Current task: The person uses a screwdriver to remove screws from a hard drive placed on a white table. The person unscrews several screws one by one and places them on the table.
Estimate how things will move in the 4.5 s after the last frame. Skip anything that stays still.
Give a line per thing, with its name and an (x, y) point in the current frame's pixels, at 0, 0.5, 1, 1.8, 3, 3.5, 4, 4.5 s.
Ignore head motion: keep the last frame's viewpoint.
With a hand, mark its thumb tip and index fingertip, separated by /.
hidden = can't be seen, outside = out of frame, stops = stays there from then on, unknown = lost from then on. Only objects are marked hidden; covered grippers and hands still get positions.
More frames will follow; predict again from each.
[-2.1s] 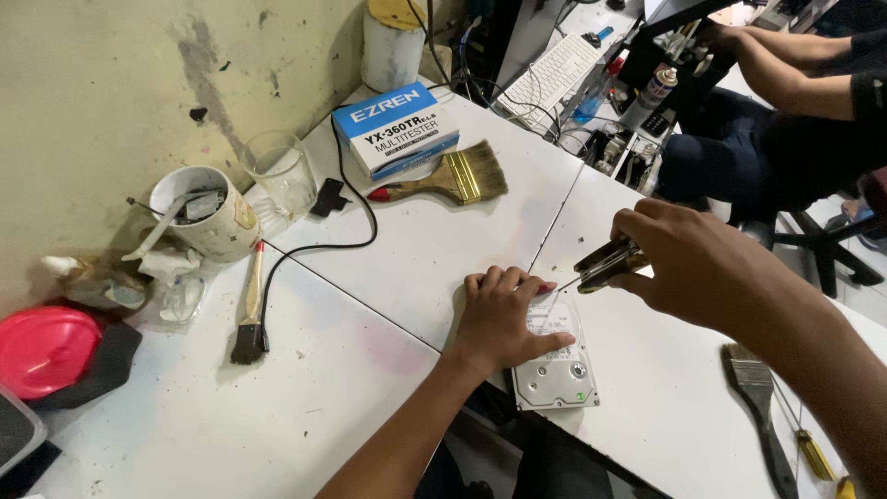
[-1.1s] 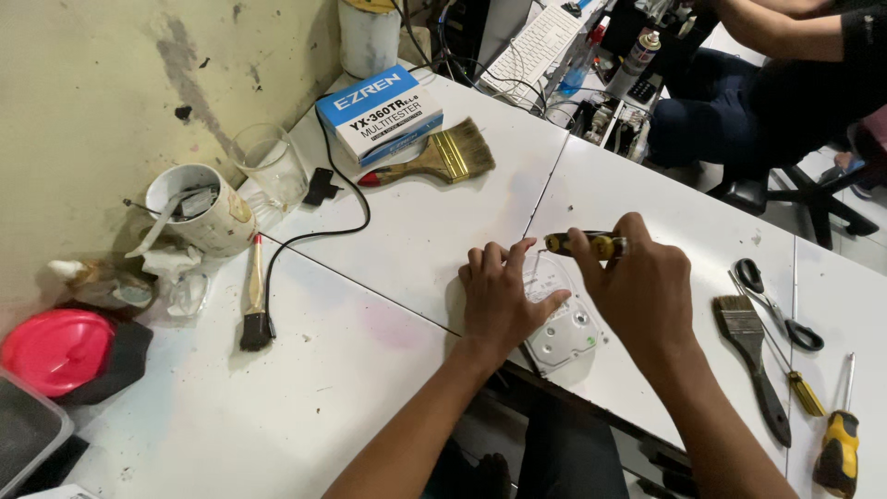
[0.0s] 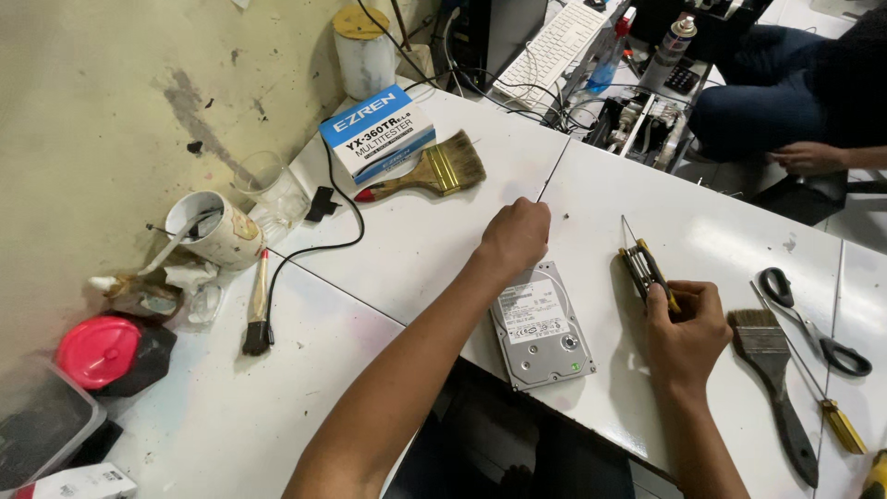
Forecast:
yellow and black folding screwdriver: (647, 276) (646, 277) (639, 282) (556, 289) (581, 297) (590, 302) (572, 299) (582, 295)
left hand: (530, 240)/(537, 240) (529, 229)/(540, 219) (464, 249)/(456, 228) (478, 252)/(479, 234) (498, 265)/(495, 247) (512, 273)/(509, 256) (504, 261)/(501, 245) (500, 260)/(498, 242)
right hand: (660, 288)/(668, 289) (658, 287)/(668, 289) (667, 295)/(663, 279) (564, 308)/(582, 276) (589, 319)/(605, 286) (615, 304)/(612, 302) (605, 300)/(595, 298) (611, 299)/(607, 289)

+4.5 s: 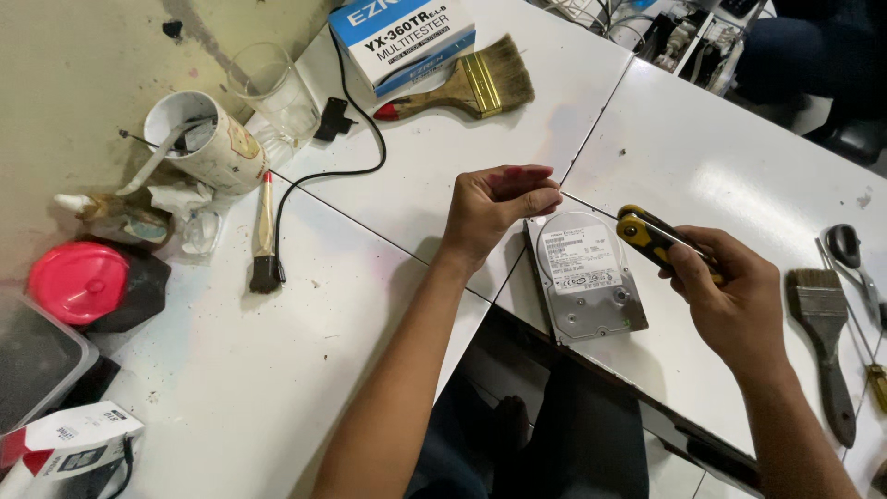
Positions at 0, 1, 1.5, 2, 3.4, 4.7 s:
yellow and black folding screwdriver: (660, 243) hidden hidden (640, 234) (640, 234) (659, 227)
small metal screw: (561, 193) (554, 186) (546, 212) (530, 218) (527, 217) (532, 210)
left hand: (556, 196)/(551, 175) (551, 183)/(550, 167) (489, 147)/(501, 132) (496, 148)/(503, 134) (506, 151)/(513, 136) (549, 258)/(517, 203)
right hand: (676, 247)/(669, 236) (559, 193)/(554, 184) (561, 212)/(550, 210) (536, 219)/(532, 219) (550, 234)/(533, 223) (687, 251)/(687, 211)

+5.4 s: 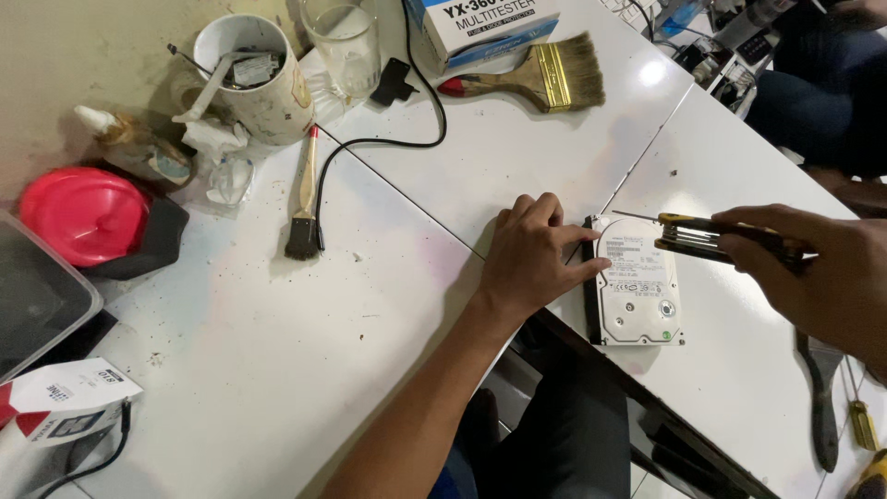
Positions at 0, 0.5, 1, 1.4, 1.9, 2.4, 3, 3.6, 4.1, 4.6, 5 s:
yellow and black folding screwdriver: (721, 240) (707, 240) (710, 239) (702, 241) (708, 234) (721, 285) hidden hidden (755, 297) stops
left hand: (607, 267)/(596, 236) (607, 267)/(595, 235) (607, 267)/(595, 235) (606, 266)/(595, 236) (607, 268)/(594, 236) (608, 265)/(596, 236) (616, 265)/(589, 243) (583, 215)/(576, 207) (556, 204)/(563, 199) (554, 196)/(561, 190) (570, 198)/(580, 188)
right hand: (724, 235)/(719, 217) (714, 235)/(711, 215) (714, 234)/(707, 220) (706, 233)/(702, 220) (717, 230)/(709, 217) (714, 310)/(739, 281) (606, 219)/(597, 202) (606, 217)/(601, 204) (576, 212)/(573, 207) (578, 212)/(574, 208) (614, 216)/(620, 207)

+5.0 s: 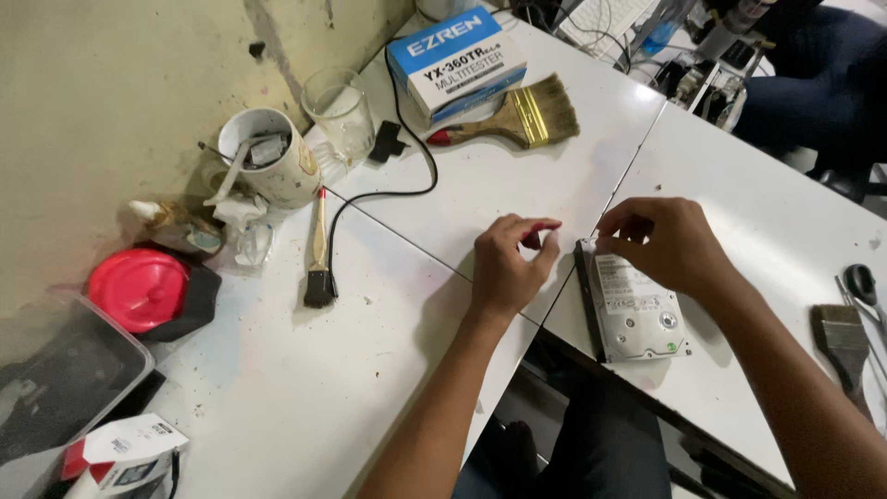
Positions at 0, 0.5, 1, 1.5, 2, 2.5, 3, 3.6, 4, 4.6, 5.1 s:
yellow and black folding screwdriver: (734, 308) (734, 308) (734, 308) (734, 308) hidden hidden hidden hidden (712, 294) (702, 280) (683, 282)
small metal screw: (596, 245) (599, 267) (609, 276) (598, 256) (588, 256) stops
left hand: (552, 235)/(560, 225) (601, 275)/(596, 265) (615, 281)/(611, 278) (603, 262)/(600, 257) (593, 268)/(574, 258) (582, 274)/(577, 268) (593, 274)/(574, 269) stops
right hand: (599, 246)/(603, 237) (606, 267)/(622, 257) (611, 281)/(619, 259) (602, 265)/(599, 253) (600, 256)/(598, 244) (595, 256)/(589, 249) (588, 259)/(583, 251) (594, 261)/(595, 242) (702, 318)/(713, 297) (697, 294)/(676, 255) (681, 300)/(651, 255)

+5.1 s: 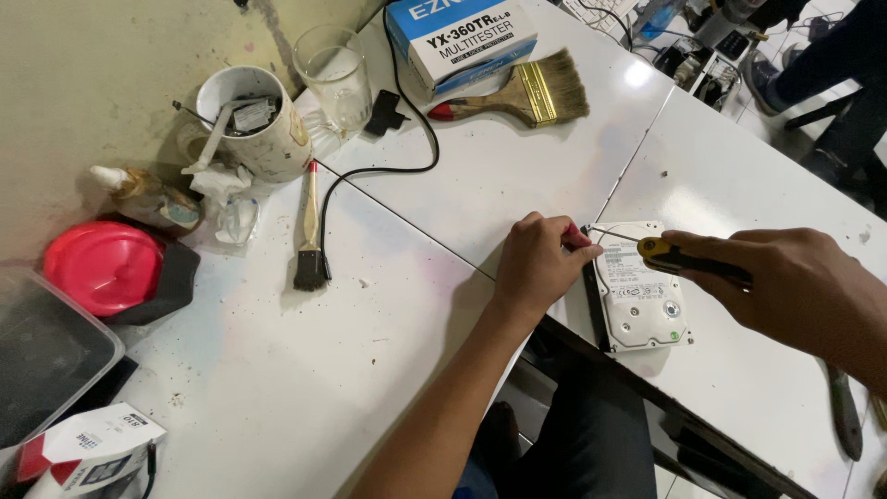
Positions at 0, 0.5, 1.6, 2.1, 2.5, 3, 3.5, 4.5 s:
yellow and black folding screwdriver: (693, 261) (685, 247) (659, 199) (658, 186) (629, 225) (674, 206) (667, 203) (692, 187)
left hand: (600, 250)/(582, 249) (598, 250)/(580, 250) (598, 249)/(581, 248) (599, 250)/(581, 248) (593, 245)/(585, 245) (598, 250)/(578, 249) (598, 251)/(580, 246) (607, 250)/(585, 210)
right hand: (691, 279)/(662, 232) (674, 260)/(657, 235) (636, 227)/(635, 173) (646, 219)/(644, 152) (616, 194)/(651, 200) (655, 186)/(693, 186) (650, 179)/(691, 183) (690, 146)/(731, 165)

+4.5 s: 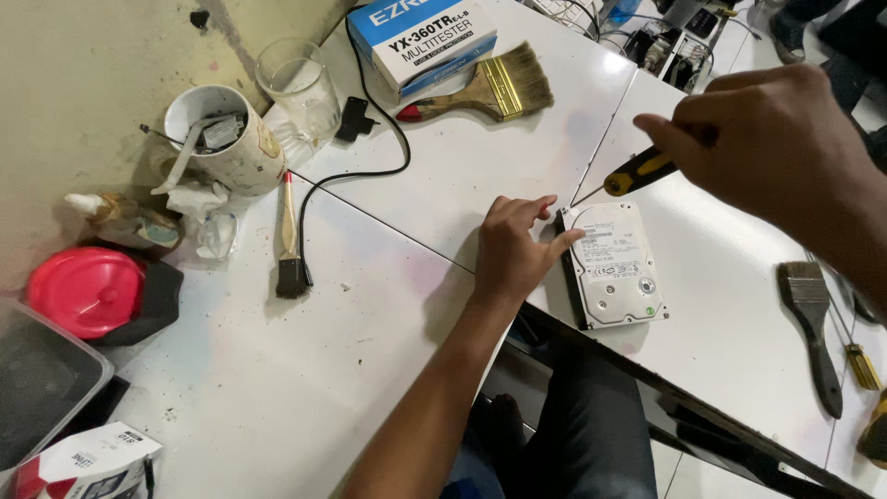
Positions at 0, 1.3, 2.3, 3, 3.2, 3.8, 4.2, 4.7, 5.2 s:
yellow and black folding screwdriver: (646, 168) (625, 177) (622, 172) (592, 173) (598, 165) (622, 181) (612, 171) (643, 173) (591, 173)
left hand: (579, 235)/(554, 198) (580, 240)/(554, 205) (583, 239)/(555, 215) (583, 238)/(548, 222) (581, 237)/(545, 224) (581, 234)/(548, 228) (581, 232)/(546, 229) (580, 231)/(546, 232) (579, 231)/(538, 236)
right hand: (640, 129)/(682, 143) (614, 146)/(656, 157) (632, 164)/(622, 158) (585, 133)/(569, 125) (573, 171)/(584, 147) (631, 198)/(620, 164) (622, 144)/(609, 132) (668, 185)/(635, 160) (569, 113)/(626, 108)

